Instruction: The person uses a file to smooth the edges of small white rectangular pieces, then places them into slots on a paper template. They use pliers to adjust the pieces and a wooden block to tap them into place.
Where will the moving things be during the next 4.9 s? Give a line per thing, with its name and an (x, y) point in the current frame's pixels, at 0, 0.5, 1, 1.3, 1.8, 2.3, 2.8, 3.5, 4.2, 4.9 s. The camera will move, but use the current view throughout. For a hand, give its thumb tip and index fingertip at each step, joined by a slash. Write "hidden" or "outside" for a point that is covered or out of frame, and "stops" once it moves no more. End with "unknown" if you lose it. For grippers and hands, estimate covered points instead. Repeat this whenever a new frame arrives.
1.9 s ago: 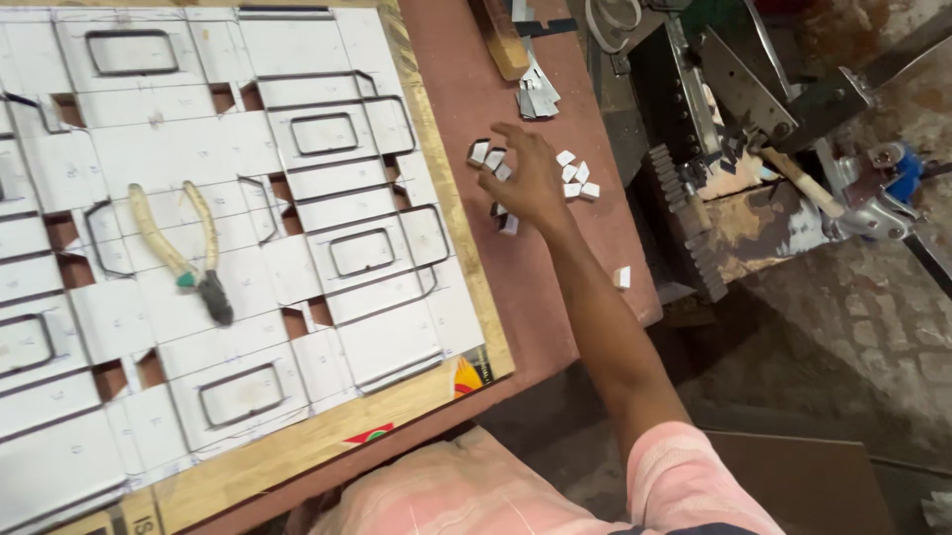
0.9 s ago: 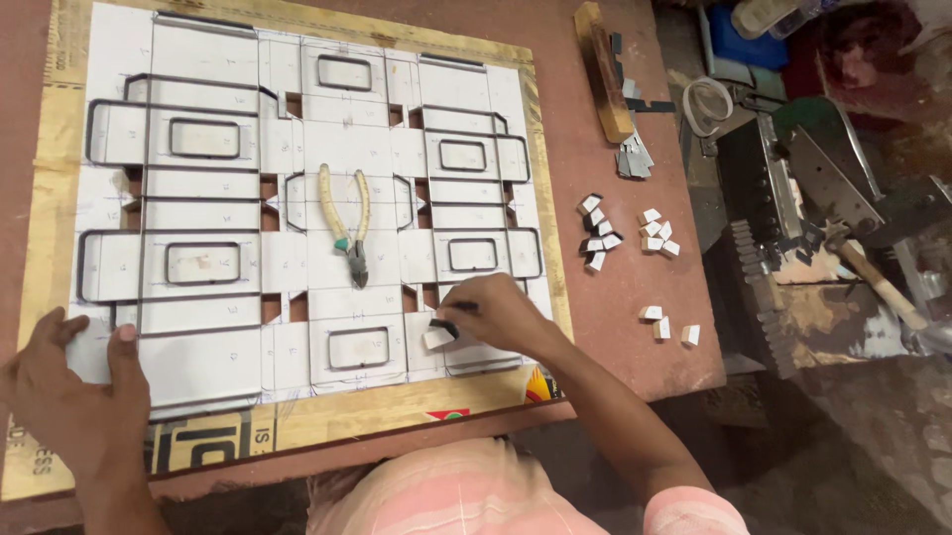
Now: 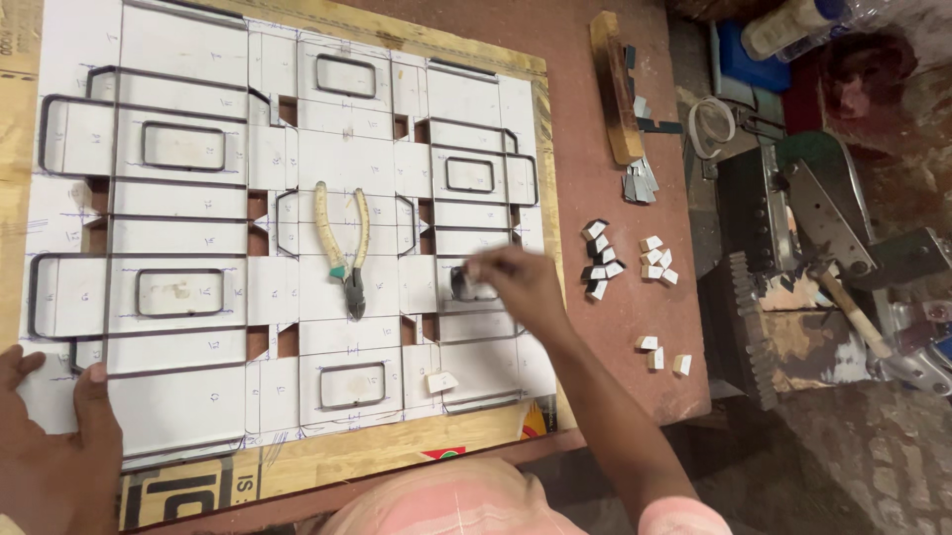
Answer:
small white-topped wooden block: (440, 382) (440, 382) (440, 382) (440, 382) (453, 318) (434, 162) (431, 129) (431, 122) (436, 124) (432, 132)
small bent steel blade: (461, 281) (428, 114) stops
left hand: (103, 365)/(25, 365) (109, 397)/(57, 385) (105, 392)/(55, 376) (103, 392)/(48, 377) (106, 400)/(55, 384) (116, 398)/(67, 388) (118, 385)/(65, 384) (113, 397)/(72, 384) (117, 392)/(76, 382) (118, 386)/(79, 380)
right hand: (471, 270)/(467, 261) (434, 116)/(437, 113) (416, 120)/(418, 123) (416, 140)/(423, 120) (470, 329)/(450, 307) (428, 178)/(429, 148) (435, 140)/(426, 116) (434, 129)/(424, 114) (442, 119)/(440, 120) (429, 131)/(423, 113)

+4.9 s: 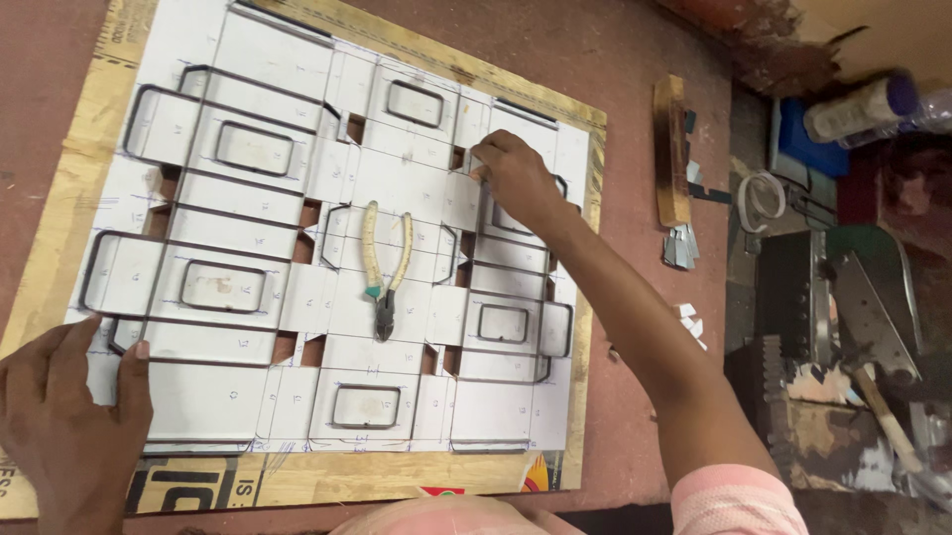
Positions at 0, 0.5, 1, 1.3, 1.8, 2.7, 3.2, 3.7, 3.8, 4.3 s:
pliers with cream handles: (385, 279) (385, 279) (444, 237) (554, 139) (544, 126) (558, 252) (631, 423) (609, 439) (616, 432) (625, 453)
left hand: (126, 363)/(91, 351) (128, 358)/(94, 350) (117, 357)/(85, 346) (122, 345)/(61, 338) (129, 339)/(69, 331) (122, 366)/(81, 368) (123, 355)/(90, 345) (115, 349)/(65, 331) (139, 349)/(90, 328) (308, 214)/(347, 144)
right hand: (475, 169)/(472, 151) (457, 173)/(440, 141) (432, 223)/(439, 159) (570, 85)/(574, 82) (523, 90)/(538, 91) (525, 256)/(551, 244) (607, 414)/(637, 401) (603, 434)/(620, 416) (602, 427)/(617, 410) (547, 410)/(556, 398)

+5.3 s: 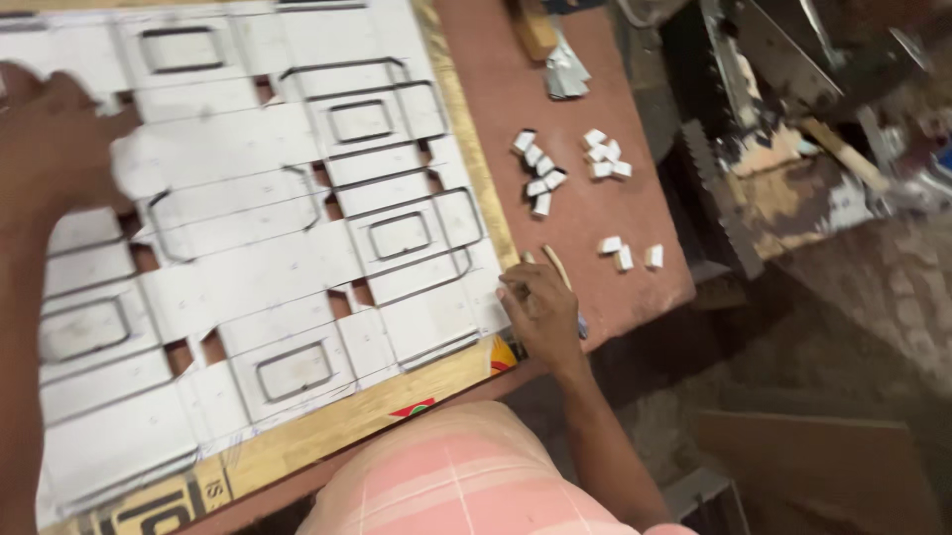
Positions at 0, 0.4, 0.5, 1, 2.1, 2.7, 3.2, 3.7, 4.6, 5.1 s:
small white-topped wooden block: (543, 204) (543, 204) (543, 204) (444, 348) (417, 398) (412, 385) stops
small bent steel blade: (535, 210) (535, 210) (535, 210) (429, 351) (406, 401) (432, 380) stops
left hand: (114, 194)/(109, 113) (216, 262)/(198, 183) (268, 302)/(259, 230) (437, 378)/(415, 334) (426, 421)/(412, 382) (411, 407)/(406, 372) (408, 405)/(401, 376) (408, 404)/(397, 377) (399, 404)/(388, 375) (399, 406)/(388, 373)
right hand: (504, 290)/(508, 277) (543, 225)/(564, 199) (533, 217)/(564, 192) (447, 364)/(446, 318) (422, 406)/(409, 384) (419, 404)/(409, 376) (417, 404)/(408, 377) (416, 405)/(406, 378) (412, 413)/(399, 377) (415, 416)/(400, 380)

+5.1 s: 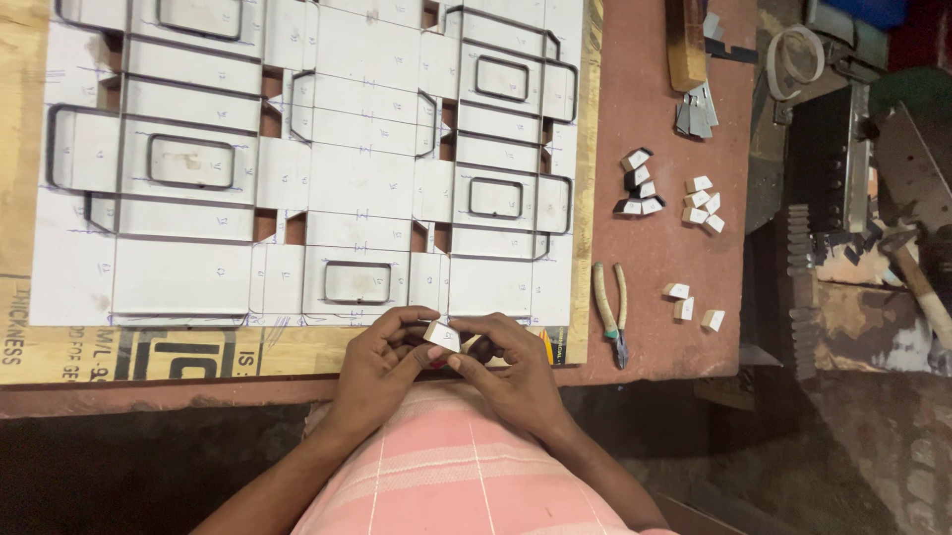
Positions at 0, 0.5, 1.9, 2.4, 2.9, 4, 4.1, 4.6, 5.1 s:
small white-topped wooden block: (443, 336) (447, 342) (262, 297) hidden hidden (259, 218) (258, 216) (255, 211) (270, 219)
small bent steel blade: (469, 343) (466, 340) (274, 210) (254, 219) (251, 222) hidden hidden hidden hidden
left hand: (436, 348)/(437, 314) (443, 357)/(449, 323) (265, 315)/(240, 294) (215, 289)/(176, 263) (220, 287)/(174, 263) (243, 238)/(257, 199) (242, 239)/(258, 198) (273, 229)/(264, 208) (259, 235)/(266, 200)
right hand: (451, 361)/(451, 323) (464, 346)/(465, 335) (274, 199)/(293, 201) (261, 210)/(287, 217) (254, 207)/(290, 214) (513, 293)/(513, 281) (526, 293)/(526, 281) (603, 300)/(635, 272) (604, 324)/(630, 298)

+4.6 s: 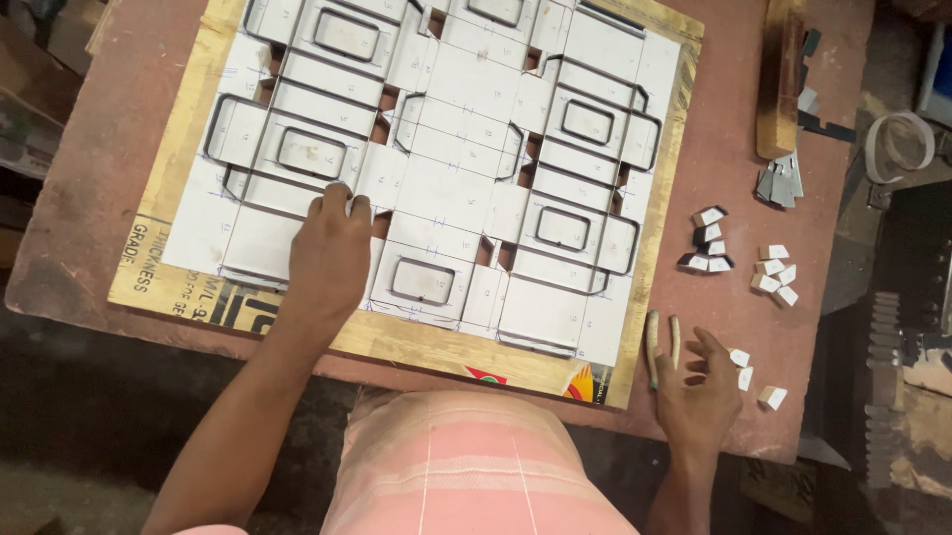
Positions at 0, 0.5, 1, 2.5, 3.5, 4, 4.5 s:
pliers with cream handles: (663, 354) (665, 364) (718, 395) (323, 188) (369, 203) (647, 304) (664, 359)
left hand: (363, 226)/(360, 207) (351, 229)/(364, 200) (350, 219)/(354, 220) (312, 254)/(312, 212) (326, 265)/(337, 219) (335, 260)/(336, 225) (329, 255)/(324, 229)
right hand: (658, 354)/(696, 331) (655, 382)/(687, 360) (719, 387)/(743, 370) (297, 164)/(330, 162) (315, 172)/(347, 172) (609, 294)/(640, 298) (714, 285)/(717, 256)

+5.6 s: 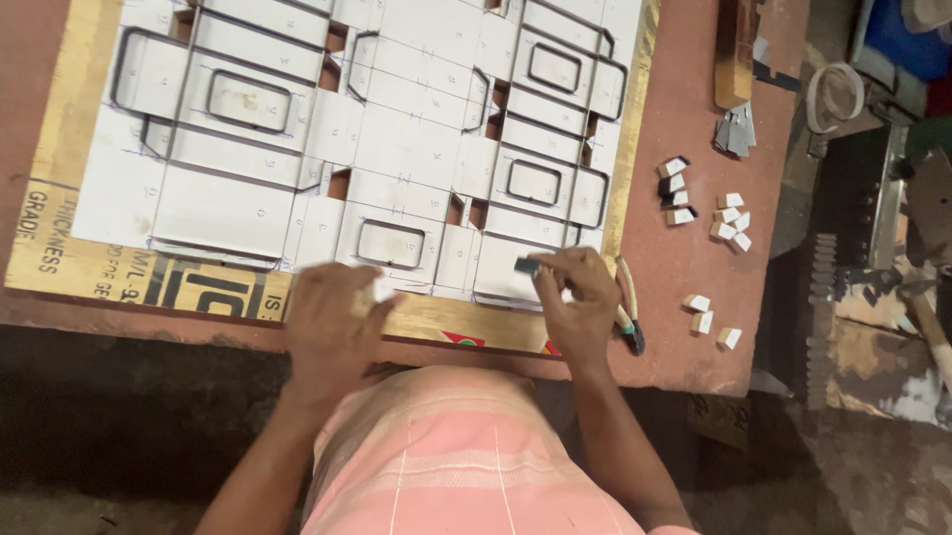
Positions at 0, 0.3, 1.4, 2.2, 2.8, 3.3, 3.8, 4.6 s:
small white-topped wooden block: (372, 294) (335, 248) (355, 276) (345, 257) (337, 257) (343, 259) (357, 260) (457, 226)
small bent steel blade: (527, 266) (508, 212) (458, 196) (450, 203) (459, 178) (447, 209) stops
left hand: (397, 294)/(375, 273) (358, 250)/(326, 233) (381, 262)/(341, 238) (327, 259)/(322, 202) (324, 260)/(300, 193) (333, 258)/(319, 202) (338, 257)/(329, 218) (438, 265)/(429, 242)
right hand: (539, 269)/(535, 255) (518, 222)/(520, 210) (474, 223)/(476, 205) (470, 227)/(470, 207) (491, 208)/(486, 181) (466, 205)/(472, 196) (457, 201)/(458, 190) (443, 227)/(447, 187)

